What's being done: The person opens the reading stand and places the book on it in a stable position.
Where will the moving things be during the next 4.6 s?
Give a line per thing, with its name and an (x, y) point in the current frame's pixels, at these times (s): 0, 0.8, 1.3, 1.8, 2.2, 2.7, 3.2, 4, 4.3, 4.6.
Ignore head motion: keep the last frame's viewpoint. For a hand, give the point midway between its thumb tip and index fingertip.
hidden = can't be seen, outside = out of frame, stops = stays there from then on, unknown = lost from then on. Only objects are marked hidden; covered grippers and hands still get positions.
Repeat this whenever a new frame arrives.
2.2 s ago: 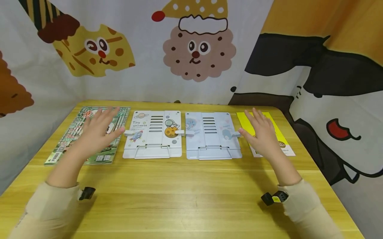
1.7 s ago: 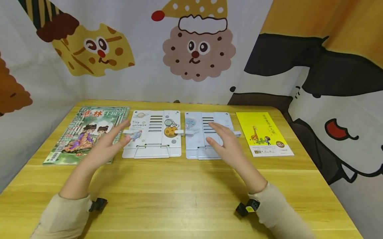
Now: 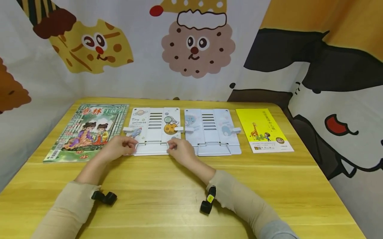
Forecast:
left hand: (137, 147) (137, 148) (135, 142) (132, 116) (136, 115) (135, 115) (133, 114) (126, 106) (124, 105) (121, 106)
right hand: (168, 148) (168, 147) (169, 141) (175, 116) (174, 113) (176, 116) (177, 115) (179, 108) stops

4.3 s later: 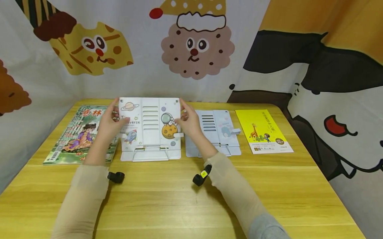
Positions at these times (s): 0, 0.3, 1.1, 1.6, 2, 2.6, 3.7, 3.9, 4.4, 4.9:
white reading stand with space cartoons: (151, 129) (149, 130) (144, 136) (140, 139) (136, 141) (137, 144) (136, 138) (136, 138) (136, 139) (142, 140)
left hand: (124, 107) (121, 108) (126, 100) (132, 101) (128, 101) (131, 101) (132, 99) (132, 99) (136, 100) (153, 104)
right hand: (178, 109) (178, 110) (167, 129) (154, 139) (144, 144) (164, 142) (160, 155) (160, 155) (160, 153) (160, 152)

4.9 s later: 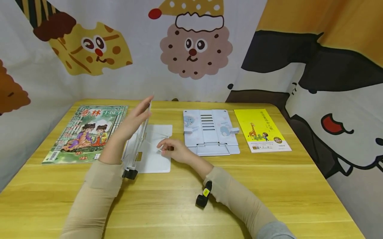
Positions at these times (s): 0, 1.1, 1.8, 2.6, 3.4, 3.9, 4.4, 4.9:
white reading stand with space cartoons: (142, 139) (147, 137) (146, 136) (148, 126) (151, 121) (152, 118) stops
left hand: (152, 103) (153, 93) (160, 96) (136, 88) (127, 94) (127, 93) (109, 97) (80, 119)
right hand: (159, 151) (161, 138) (149, 144) (171, 113) (177, 99) (177, 96) (174, 98) (129, 135)

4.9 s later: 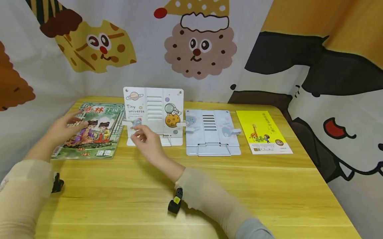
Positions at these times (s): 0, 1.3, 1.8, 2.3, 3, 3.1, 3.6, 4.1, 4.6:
green illustrated magazine: (91, 130) (90, 132) (88, 136) (86, 137) (72, 134) (71, 134) (67, 129) (75, 113) (95, 92)
left hand: (84, 115) (70, 128) unknown
right hand: (132, 133) (109, 144) (111, 148) (110, 151) (104, 153) (105, 153) (105, 151) (114, 138) (138, 117)

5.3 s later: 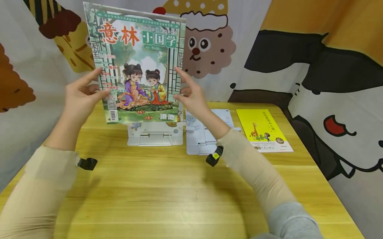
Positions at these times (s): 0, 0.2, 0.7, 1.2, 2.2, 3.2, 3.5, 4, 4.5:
green illustrated magazine: (139, 70) (140, 70) (140, 67) (141, 79) (141, 100) stops
left hand: (103, 79) (105, 77) (107, 77) (109, 87) (112, 107) (130, 112) (164, 122) (195, 143) (199, 154)
right hand: (174, 82) (175, 80) (175, 81) (174, 89) (171, 106) (202, 115) (220, 125) (230, 141) (232, 152)

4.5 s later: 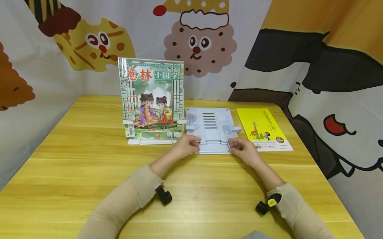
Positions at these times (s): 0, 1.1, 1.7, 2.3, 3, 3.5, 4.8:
light blue reading stand: (212, 131) (214, 132) (214, 133) (214, 133) (216, 134) (219, 135) (225, 135)
left hand: (201, 146) (203, 148) (202, 140) (204, 123) (200, 123) (200, 123) (206, 118)
right hand: (230, 145) (230, 150) (235, 141) (238, 122) (236, 125) (241, 123) (249, 110)

